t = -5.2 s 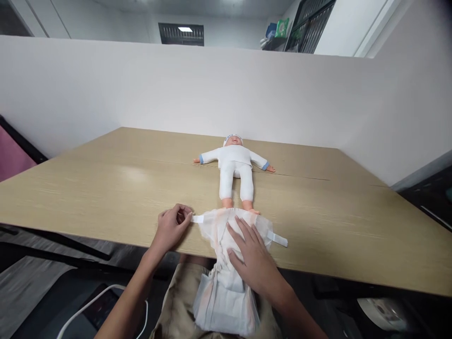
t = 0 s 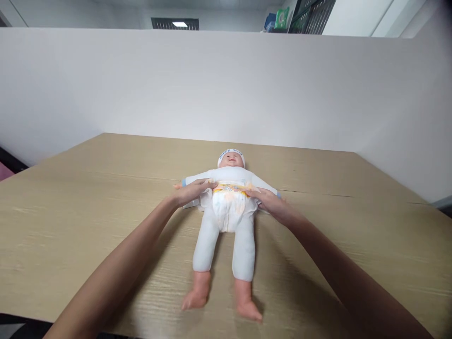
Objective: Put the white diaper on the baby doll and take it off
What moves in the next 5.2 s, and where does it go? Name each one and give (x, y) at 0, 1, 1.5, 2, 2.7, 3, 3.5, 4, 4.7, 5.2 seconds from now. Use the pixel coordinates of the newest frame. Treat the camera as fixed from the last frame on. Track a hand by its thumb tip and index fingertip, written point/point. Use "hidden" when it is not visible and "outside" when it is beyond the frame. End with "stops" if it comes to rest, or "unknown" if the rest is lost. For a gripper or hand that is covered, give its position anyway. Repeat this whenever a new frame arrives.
white diaper: (230, 205) (230, 211) (230, 213) (228, 214) (226, 211) (217, 212) (219, 213) (223, 214) (223, 213) (229, 215)
left hand: (220, 184)/(221, 189) (256, 207)/(251, 195) (256, 207)/(250, 194) (249, 209)/(248, 185) (211, 187)/(207, 191) (197, 197)/(190, 201) (191, 194)/(187, 200) (216, 186)/(215, 197) (215, 197)/(211, 190) (217, 209)/(225, 191)
right hand: (245, 191)/(242, 193) (264, 213)/(272, 218) (254, 192)/(261, 202) (250, 203)/(243, 196) (246, 216)/(243, 195) (216, 204)/(213, 197) (213, 198)/(218, 191) (214, 193)/(222, 197) (229, 189)/(224, 185) (253, 214)/(251, 195)

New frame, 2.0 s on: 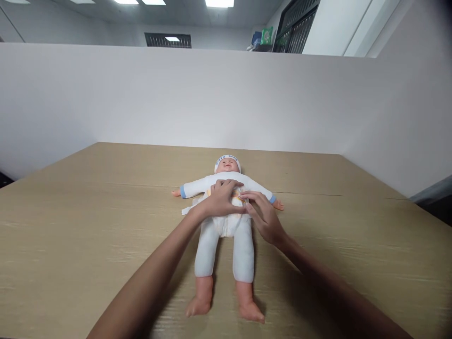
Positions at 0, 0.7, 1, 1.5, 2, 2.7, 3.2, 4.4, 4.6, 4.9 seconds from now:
white diaper: (227, 217) (225, 213) (218, 214) (220, 216) (224, 216) (223, 215) (228, 215) stops
left hand: (247, 211)/(245, 188) (210, 192)/(206, 196) (196, 202)/(189, 206) (190, 199)/(187, 206) (215, 190)/(214, 201) (214, 201)/(210, 194) (216, 212)/(224, 195) (226, 238)/(217, 235) (227, 236)/(216, 238) (226, 236)/(218, 239)
right hand: (248, 205)/(241, 199) (245, 218)/(240, 198) (216, 208)/(212, 200) (212, 202)/(217, 195) (213, 197)/(221, 201) (227, 192)/(222, 189) (251, 215)/(248, 197) (237, 234)/(241, 241) (234, 239)/(238, 243) (235, 240)/(236, 241)

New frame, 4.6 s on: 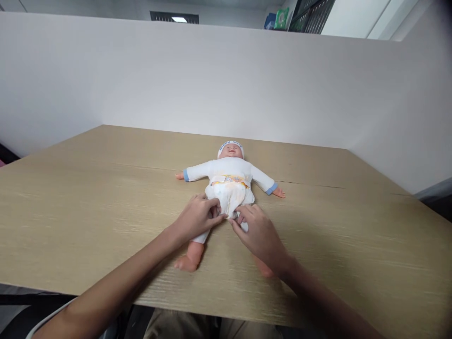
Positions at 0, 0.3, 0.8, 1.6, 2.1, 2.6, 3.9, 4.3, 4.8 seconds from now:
left hand: (226, 216)/(215, 217) (225, 216)/(217, 218) (224, 214)/(218, 218) (221, 210)/(215, 202) (223, 209)/(221, 206) (223, 207)/(221, 206) (223, 206)/(220, 208) (222, 204)/(219, 207) (221, 204)/(218, 205)
right hand: (233, 219)/(237, 223) (233, 220)/(235, 221) (231, 223)/(232, 218) (237, 213)/(242, 211) (239, 211)/(242, 212) (237, 213)/(240, 212) (236, 212)/(241, 219) (237, 210)/(242, 217) (239, 209)/(244, 212)

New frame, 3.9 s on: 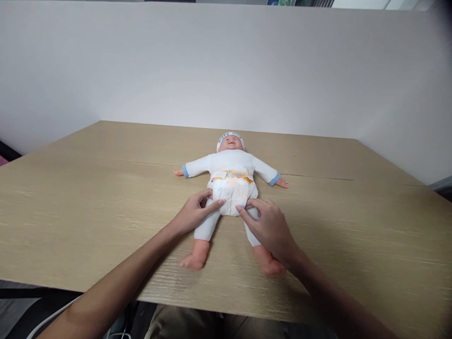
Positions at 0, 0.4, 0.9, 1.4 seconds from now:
left hand: (225, 201)/(221, 203) (224, 199)/(221, 202) (223, 198)/(219, 199) (199, 178)/(198, 176)
right hand: (238, 207)/(244, 214) (239, 205)/(245, 212) (242, 204)/(247, 206) (263, 180)/(265, 174)

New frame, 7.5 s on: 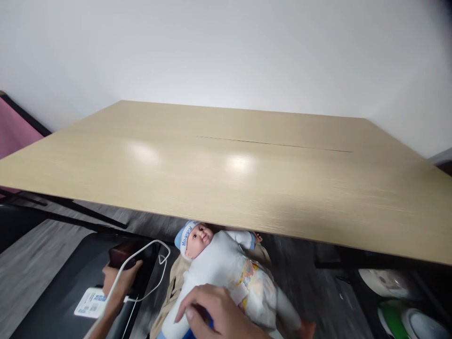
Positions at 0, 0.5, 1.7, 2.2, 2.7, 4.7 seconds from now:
black smartphone: (125, 255) (149, 277) (170, 282) stops
left hand: (143, 256)/(114, 258) (163, 290)/(138, 269) (153, 273)/(161, 257) stops
right hand: (186, 312)/(173, 325) (159, 253)/(164, 260) (162, 275)/(168, 257) (163, 284)/(170, 256) (163, 284)/(171, 256) (164, 282)/(173, 253)

